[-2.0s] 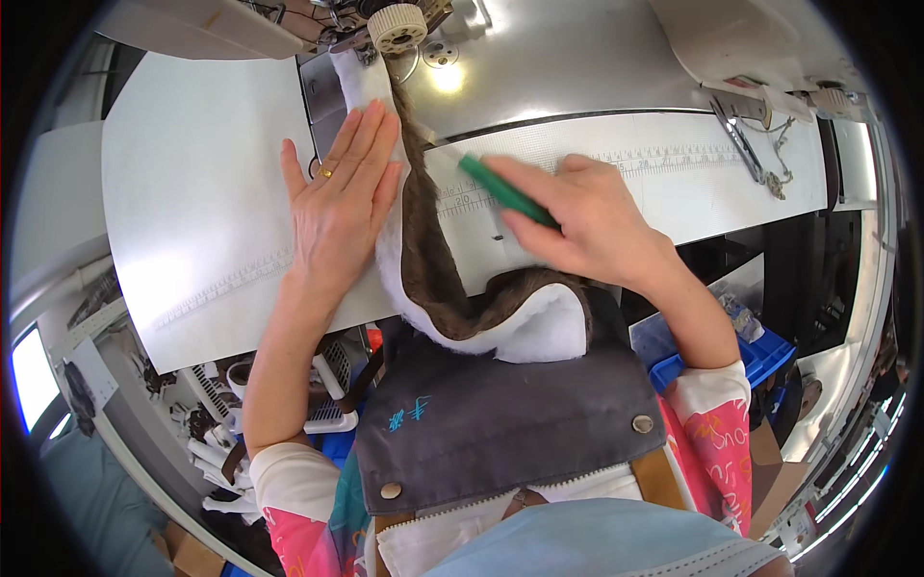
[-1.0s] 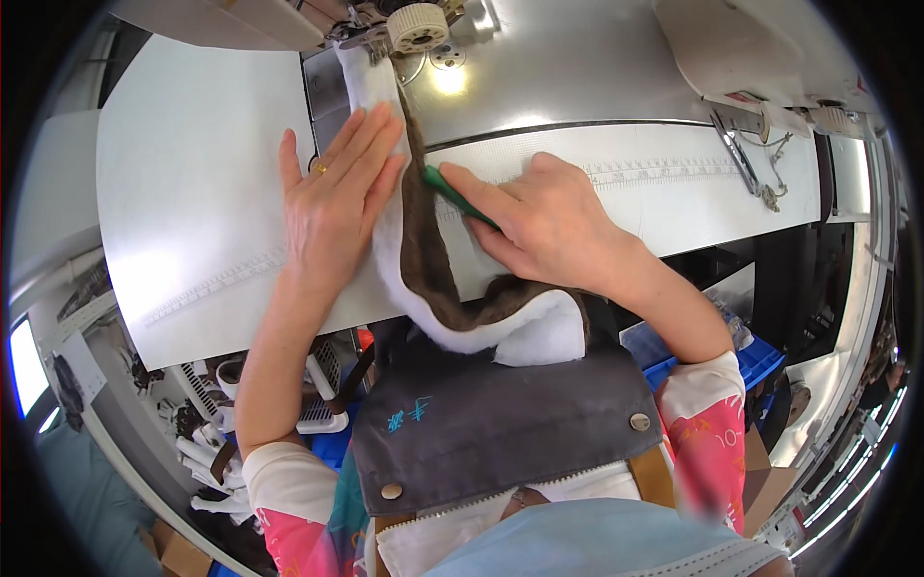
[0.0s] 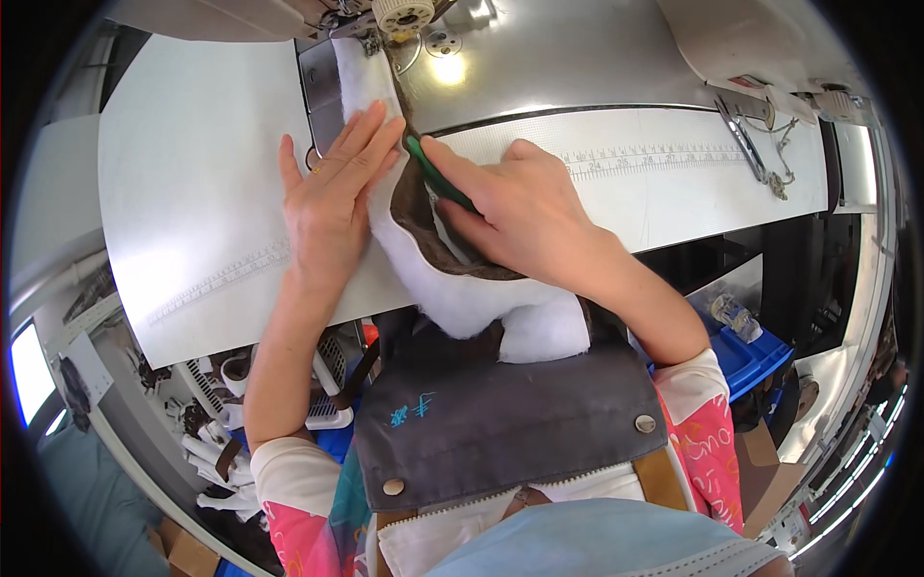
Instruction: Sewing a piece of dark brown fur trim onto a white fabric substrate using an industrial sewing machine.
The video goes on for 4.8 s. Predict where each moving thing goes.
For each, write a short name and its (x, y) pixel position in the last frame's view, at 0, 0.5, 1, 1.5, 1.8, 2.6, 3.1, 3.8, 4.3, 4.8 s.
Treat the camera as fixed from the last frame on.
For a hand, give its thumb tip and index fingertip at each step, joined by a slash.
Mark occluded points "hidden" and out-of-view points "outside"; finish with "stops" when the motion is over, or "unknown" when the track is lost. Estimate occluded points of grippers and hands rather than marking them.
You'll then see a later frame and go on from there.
green-handled awl: (426, 164) (478, 209) (455, 146) (431, 169) (443, 200) (443, 325) (463, 209) (572, 180) (420, 215) (460, 253)
brown fur strip with white backing: (414, 257) (412, 255) (408, 254) (410, 256) (417, 251) (426, 240) (413, 270) (382, 301) (399, 293) (400, 271)
left hand: (388, 158)/(397, 124) (393, 165)/(399, 131) (391, 162)/(397, 130) (389, 163)/(399, 129) (388, 158)/(398, 129) (386, 135)/(362, 90) (395, 279)/(413, 262) (387, 315)/(394, 307) (410, 316)/(414, 333) (395, 156)/(386, 98)
right hand: (454, 204)/(430, 143) (503, 244)/(479, 192) (475, 189)/(472, 139) (466, 210)/(439, 157) (485, 242)/(454, 184) (463, 315)/(470, 288) (468, 243)/(490, 219) (500, 219)/(473, 214) (390, 266)/(393, 272) (418, 287)/(414, 294)

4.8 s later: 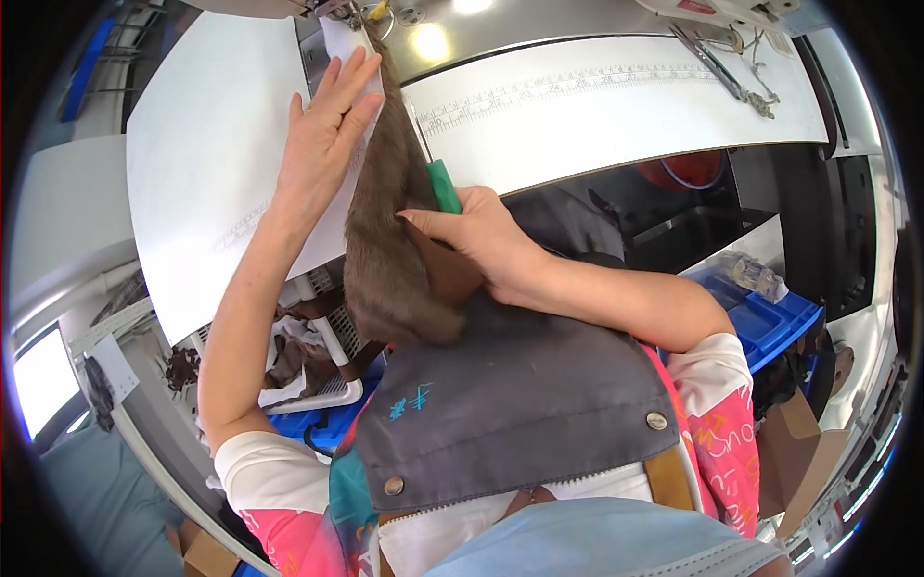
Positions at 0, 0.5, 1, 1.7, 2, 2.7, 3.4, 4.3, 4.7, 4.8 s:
green-handled awl: (440, 182) (437, 201) (489, 104) (416, 115) (416, 86) (494, 103) (404, 61) (422, 60) (422, 73) (419, 67)
brown fur strip with white backing: (387, 202) (391, 189) (403, 172) (401, 165) (401, 162) (401, 157) (404, 160) (404, 162) (396, 152) (396, 150)
left hand: (377, 102)/(370, 64) (390, 127)/(382, 80) (393, 133)/(383, 88) (390, 135)/(381, 89) unknown
right hand: (402, 214)/(401, 224) (415, 224)/(426, 233) (503, 124)/(495, 81) (443, 132)/(428, 93) (431, 109)/(424, 73) (508, 133)/(471, 88) (418, 86)/(401, 48) (431, 80)/(430, 51) (444, 91)/(421, 58) (443, 84)/(418, 51)

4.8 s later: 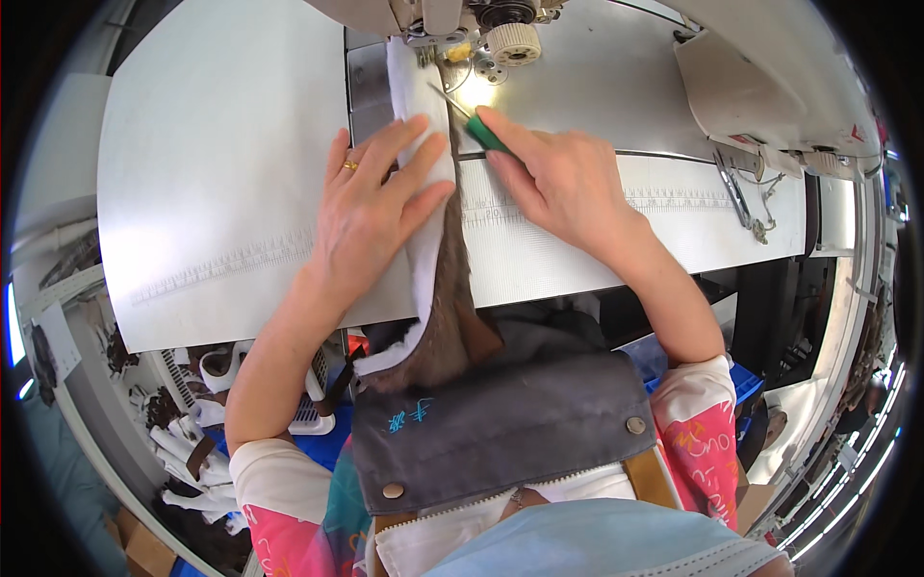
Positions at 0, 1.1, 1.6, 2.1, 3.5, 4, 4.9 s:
green-handled awl: (482, 133) (481, 141) (500, 236) (514, 287) (564, 212) (477, 341) (471, 253)
brown fur strip with white backing: (437, 219) (423, 191) (411, 188) (420, 201) (441, 156) (430, 177) (433, 169)
left hand: (437, 189)/(436, 144) (425, 161)/(433, 127) (407, 141)/(422, 110) (409, 212)/(438, 175) (390, 132)/(392, 109) (401, 204)/(397, 225) (419, 228)/(402, 173)
right hand: (501, 160)/(486, 114) (499, 167)/(487, 127) (515, 261)/(506, 225) (527, 300)/(512, 259) (538, 241)/(552, 206) (478, 325)/(473, 307) (502, 278)/(491, 240)

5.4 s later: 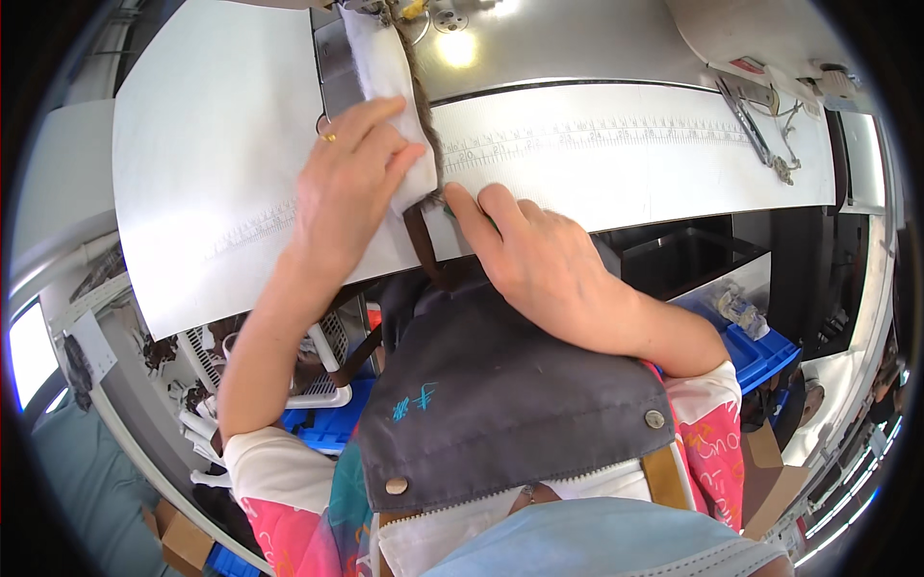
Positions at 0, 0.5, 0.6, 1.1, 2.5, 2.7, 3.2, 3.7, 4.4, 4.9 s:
green-handled awl: (448, 202) (440, 128) (428, 136) (476, 115) (464, 125) (455, 116) (424, 63) (425, 61) (407, 46) (433, 74)
brown fur strip with white backing: (400, 101) (394, 91) (393, 89) (390, 88) (376, 69) (366, 63) (358, 38) (360, 38) (370, 43) (369, 45)
left hand: (415, 151)/(408, 130) (404, 159)/(407, 124) (404, 159)/(410, 123) (402, 164)/(412, 129) (397, 141)/(400, 126) (396, 137)/(398, 122) (384, 86)/(384, 71) (381, 90)/(381, 75) (382, 92)/(389, 75) (383, 88)/(388, 74)
right hand: (506, 243)/(459, 186) (460, 171)/(451, 112) (454, 174)/(441, 120) (521, 162)/(500, 113) (523, 160)/(494, 124) (523, 153)/(491, 117) (503, 96)/(480, 73) (501, 95)/(478, 70) (467, 74)/(470, 60) (504, 105)/(483, 79)

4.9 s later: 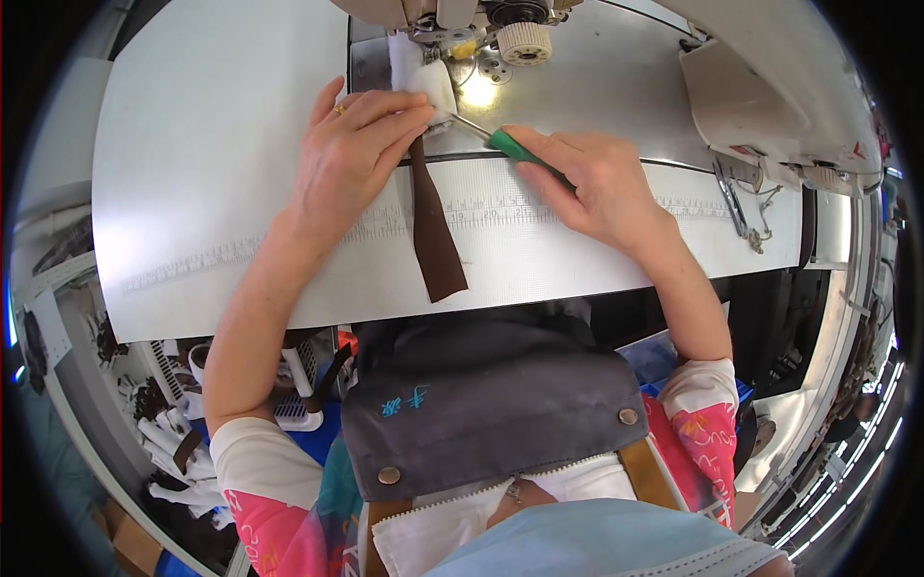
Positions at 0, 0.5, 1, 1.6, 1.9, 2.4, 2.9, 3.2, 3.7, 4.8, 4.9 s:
green-handled awl: (510, 146) (531, 122) (637, 127) (648, 113) (652, 109) (654, 96) (668, 101) (666, 119) (663, 131) stops
brown fur strip with white backing: (426, 81) (428, 59) (402, 71) (286, 14) (155, 288) (236, 464) (215, 476) hidden hidden hidden hidden
brown fur strip with white backing: hidden hidden hidden hidden (206, 366) (206, 366) (201, 363) (175, 428) (409, 294) (529, 219) (528, 237)
left hand: (416, 123)/(424, 109) (409, 73)/(415, 61) (389, 64)/(404, 59) outside (130, 246)/(129, 245) (257, 468)/(266, 472) (223, 384)/(220, 378) (153, 439)/(149, 427) (407, 386)/(389, 371) (491, 222)/(511, 177) (476, 235)/(496, 188)
right hand: (530, 165)/(516, 136) (545, 141)/(536, 109) (642, 146)/(643, 117) (657, 129)/(661, 108) (658, 123)/(662, 104) (660, 107)/(664, 86) (670, 108)/(680, 79) (679, 111)/(691, 85) (463, 321)/(348, 237) (662, 357)/(655, 342) (659, 362)/(665, 324)

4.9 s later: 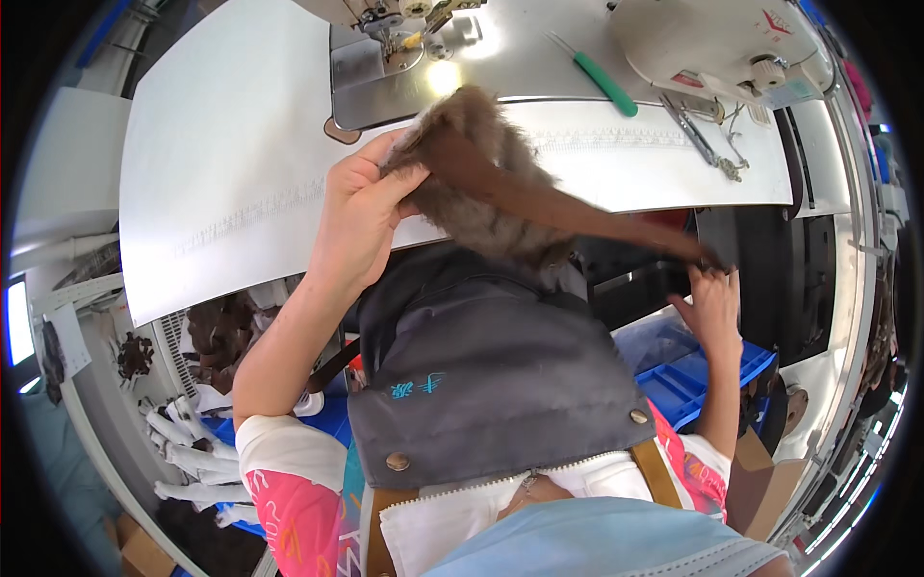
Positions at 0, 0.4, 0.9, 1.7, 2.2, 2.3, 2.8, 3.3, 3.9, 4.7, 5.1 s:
brown fur strip with white backing: (484, 180) (442, 182) (453, 188) (443, 219) (444, 219) (443, 221) (420, 238) (417, 248) (420, 251) (371, 209) (387, 187)
left hand: (418, 160)/(433, 126) (362, 155)/(369, 117) (379, 185)/(385, 138) (395, 197)/(417, 194) (410, 197)/(416, 207) (406, 209)/(417, 204) (389, 232)/(423, 210) (377, 253)/(400, 234) (395, 251)/(385, 241) (351, 110)/(358, 90) (373, 81)/(378, 62)
right hand: (658, 313)/(660, 277) (707, 260)/(690, 245) (667, 218)/(664, 175) (432, 262)/(404, 232) (431, 278)/(412, 251) (432, 275)/(414, 250) (428, 237)/(444, 225) (428, 246)/(438, 242) (434, 258)/(448, 248) (393, 160)/(362, 145) (408, 129)/(397, 117)

